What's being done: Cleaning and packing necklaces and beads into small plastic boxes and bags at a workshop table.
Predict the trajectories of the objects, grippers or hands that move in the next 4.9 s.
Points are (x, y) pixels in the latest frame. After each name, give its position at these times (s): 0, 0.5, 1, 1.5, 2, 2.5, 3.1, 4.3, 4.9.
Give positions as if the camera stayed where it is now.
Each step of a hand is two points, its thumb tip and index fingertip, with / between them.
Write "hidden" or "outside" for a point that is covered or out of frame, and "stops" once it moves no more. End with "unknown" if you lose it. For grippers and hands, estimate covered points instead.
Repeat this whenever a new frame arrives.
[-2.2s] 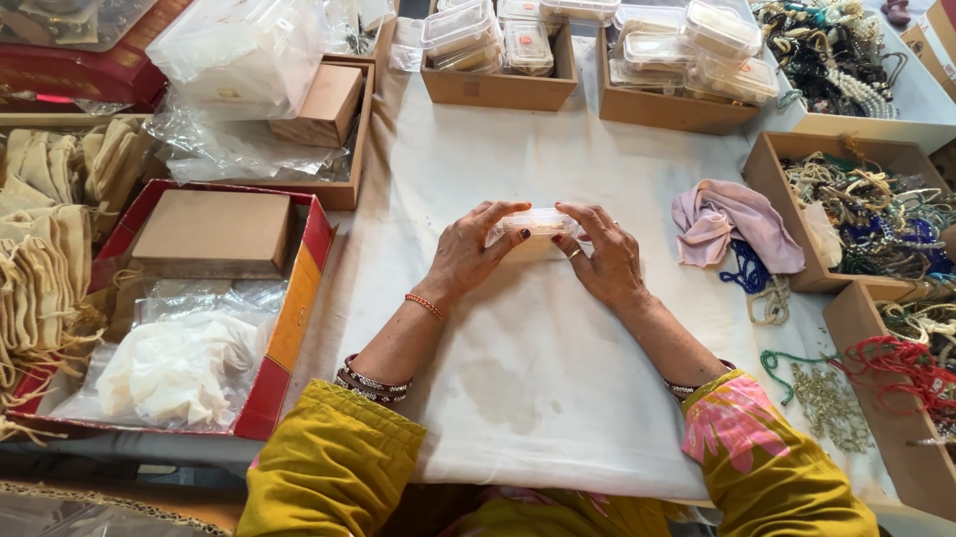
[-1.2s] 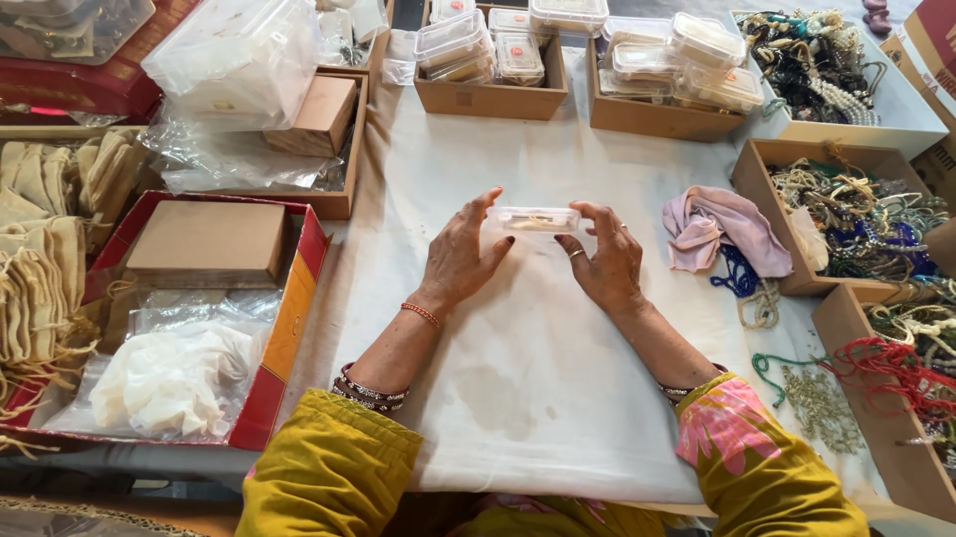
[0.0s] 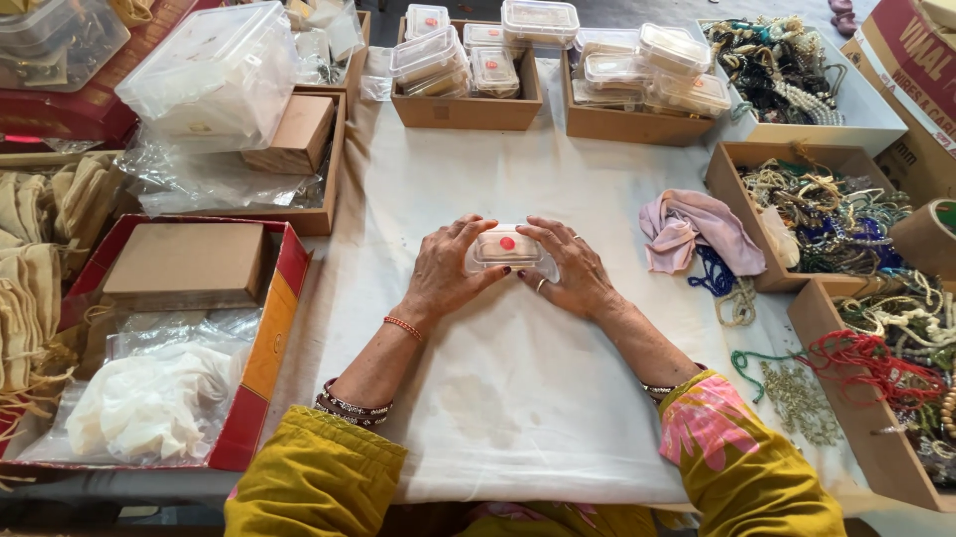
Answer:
small clear plastic box with red sticker: (508, 248) (510, 242) (509, 237) (519, 194) (512, 191) (505, 184) (506, 67) (490, 42) (490, 42)
left hand: (505, 273)/(492, 225) (502, 280)/(485, 220) (494, 263)/(484, 205) (506, 209)/(494, 169) (513, 228)/(502, 188) (518, 229)/(504, 183) (521, 222)/(506, 178) (517, 224)/(517, 196) (512, 212)/(508, 182)
right hand: (521, 274)/(522, 227) (531, 261)/(538, 220) (536, 253)/(548, 221) (545, 256)/(552, 229) (538, 264)/(543, 219) (550, 230)/(540, 179) (515, 105)/(557, 75) (495, 131)/(509, 94) (487, 150)/(513, 98)

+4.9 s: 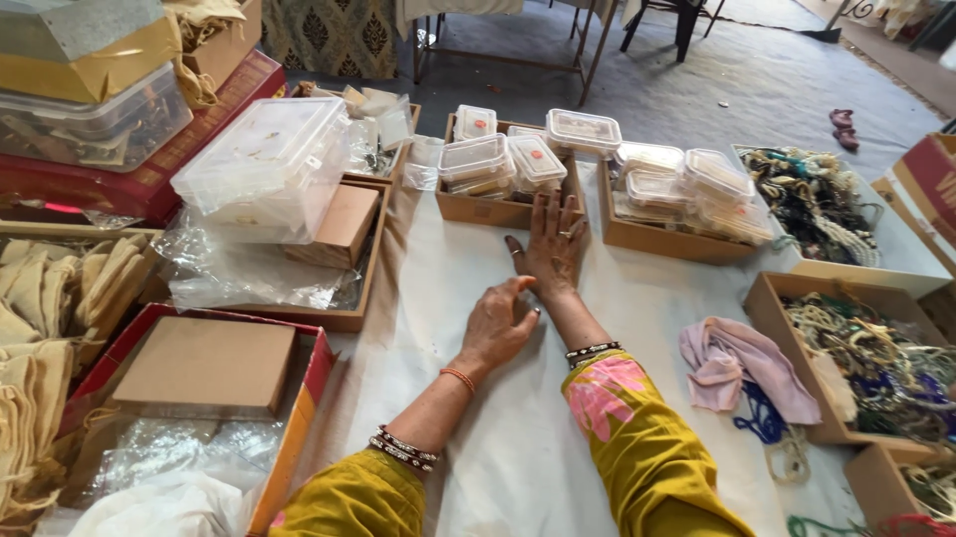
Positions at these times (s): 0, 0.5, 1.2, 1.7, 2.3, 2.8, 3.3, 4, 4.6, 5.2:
pink cloth: (741, 367) (741, 367) (741, 367) (601, 358) (582, 416) (582, 416) (582, 416) (582, 416) (551, 419) (647, 350)
blue bead necklace: (762, 416) (762, 416) (762, 416) (762, 416) (726, 386) (698, 364) (534, 347) (518, 341) (526, 336) (510, 311)
left hand: (535, 313)/(532, 281) (503, 289)/(485, 260) (504, 326)/(493, 297) (512, 344)/(509, 308) (505, 349)/(533, 335) (527, 347)/(537, 319) (499, 305)/(497, 297) (437, 288)/(439, 273) (496, 336)/(499, 328) (466, 313)/(463, 303)
right hand: (509, 238)/(541, 191) (502, 289)/(508, 257) (629, 305)/(657, 275) (540, 346)/(532, 319) (705, 329)/(708, 316) (609, 320)/(598, 305) (530, 394)/(510, 390) (559, 343)/(561, 319) (500, 401)/(499, 377) (655, 315)/(663, 309)

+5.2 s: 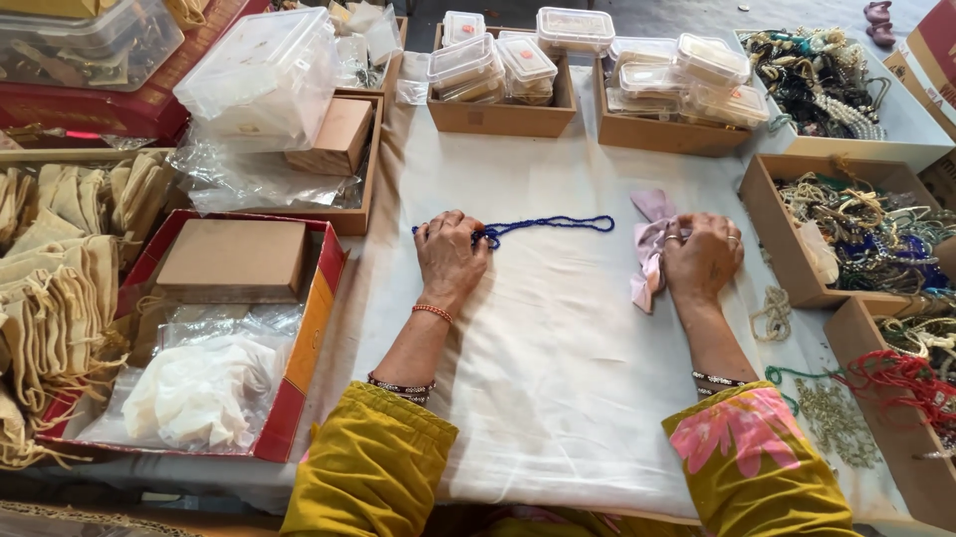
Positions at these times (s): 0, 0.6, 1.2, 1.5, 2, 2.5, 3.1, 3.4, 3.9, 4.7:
blue bead necklace: (523, 225) (537, 242) (542, 239) (540, 240) (550, 236) (540, 237) (550, 255) (547, 261) (547, 264) (549, 225)
left hand: (483, 237)/(480, 228) (532, 245)/(532, 233) (540, 250)/(537, 227) (542, 257)/(535, 249) (503, 237)/(501, 225) (462, 225)/(462, 201) (552, 266)/(549, 254) (536, 241)/(532, 240) (546, 251)/(543, 251) (475, 219)/(473, 206)
right hand: (667, 229)/(675, 222) (549, 274)/(549, 255) (557, 252)/(561, 245) (555, 257)/(555, 245) (604, 226)/(603, 219) (619, 220)/(619, 216) (559, 253)/(562, 244) (564, 249)/(555, 234) (554, 254)/(556, 243) (640, 205)/(635, 207)

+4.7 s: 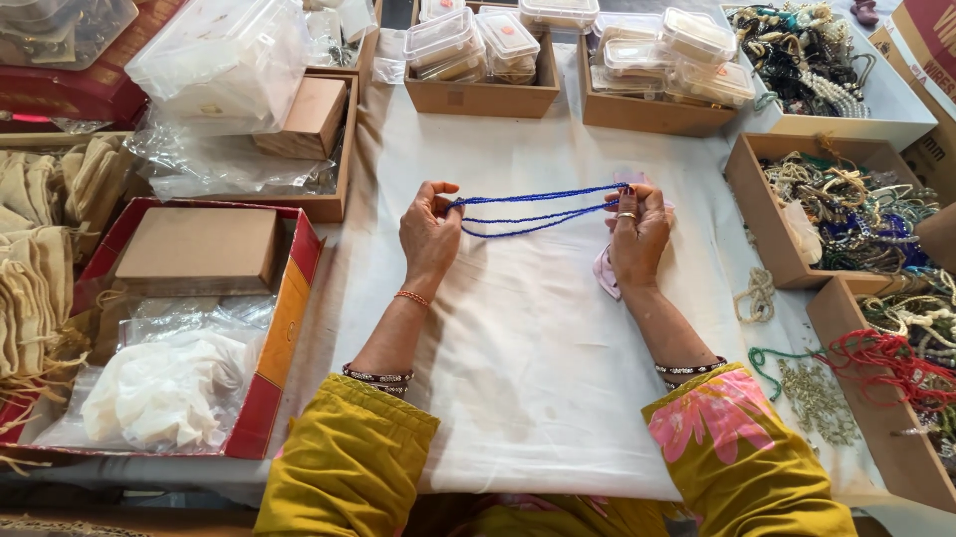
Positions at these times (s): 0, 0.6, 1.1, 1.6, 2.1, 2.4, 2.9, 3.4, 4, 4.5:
pink cloth: (627, 236) (625, 231) (624, 220) (578, 203) (527, 231) (600, 183) (535, 228) (640, 171) (626, 171) (532, 218)
blue bead necklace: (535, 210) (531, 225) (548, 222) (535, 229) (571, 225) (546, 231) (574, 225) (558, 227) (557, 228) (590, 222)
left hand: (458, 205)/(457, 191) (462, 224)/(470, 210) (494, 245)/(495, 241) (491, 248)/(498, 244) (492, 245)/(489, 237) (493, 245)/(491, 242) (492, 245)/(489, 234) (499, 249)/(494, 241) stops
right hand: (627, 189)/(621, 192) (620, 199)/(628, 185) (630, 212)/(624, 199) (605, 244)/(580, 208) (514, 267)/(503, 230) (602, 218)/(594, 195) (519, 262)/(507, 227) (641, 213)/(639, 201) (638, 213)/(630, 200) (547, 254)/(518, 235)

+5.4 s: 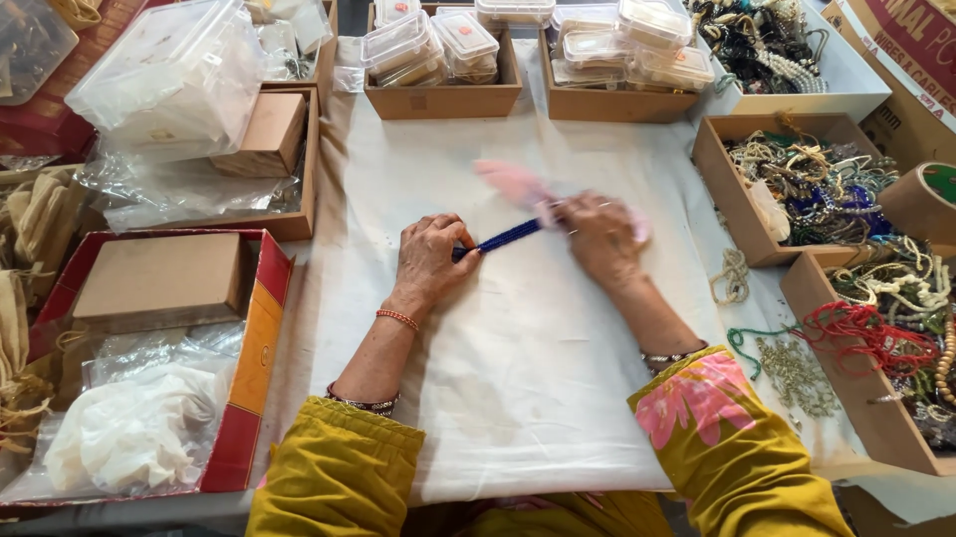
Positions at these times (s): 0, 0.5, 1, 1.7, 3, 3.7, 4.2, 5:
pink cloth: (535, 194) (489, 231) (596, 174) (590, 179) (533, 188) (506, 202) (485, 226) (495, 212)
blue bead necklace: (512, 234) (575, 217) (534, 230) (532, 230) (514, 232) (508, 238) (572, 214) (571, 212)
right hand: (568, 223)/(558, 209) (503, 256)/(492, 224) (606, 204)/(602, 195) (599, 206)/(597, 197) (575, 216)/(563, 208) (548, 226)/(529, 217) (518, 247)/(500, 232) (512, 249)/(497, 229)

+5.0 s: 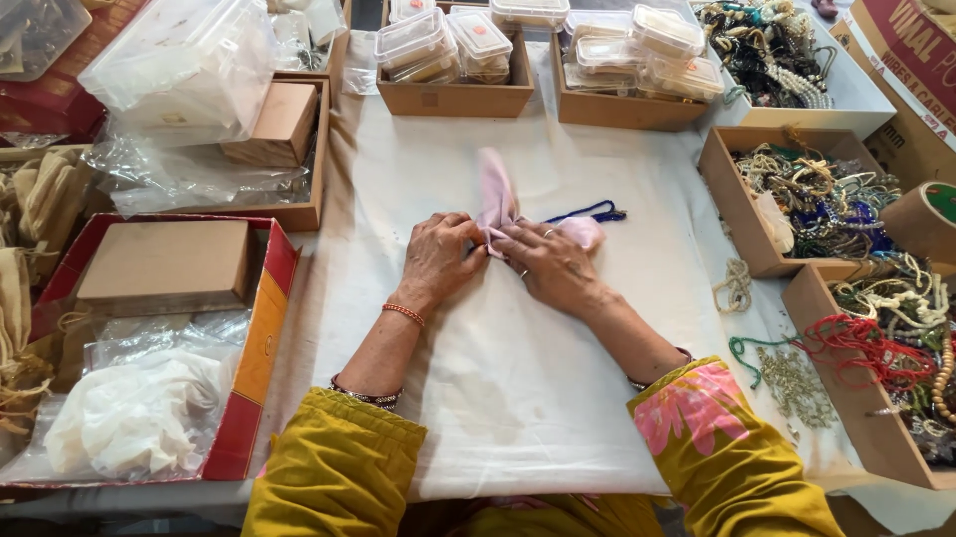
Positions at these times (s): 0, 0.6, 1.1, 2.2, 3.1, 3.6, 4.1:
pink cloth: (505, 212) (557, 185) (606, 173) (494, 209) (492, 218) (545, 190) (587, 166)
blue bead necklace: (580, 215) (528, 242) (548, 234) (571, 227) (597, 219) (519, 238) (542, 231)
right hand: (520, 249)/(507, 228) (569, 220)/(557, 203) (624, 211)/(614, 198) (509, 263)/(499, 242) (545, 240)/(530, 225) (566, 213)/(556, 196) (614, 208)/(615, 200)

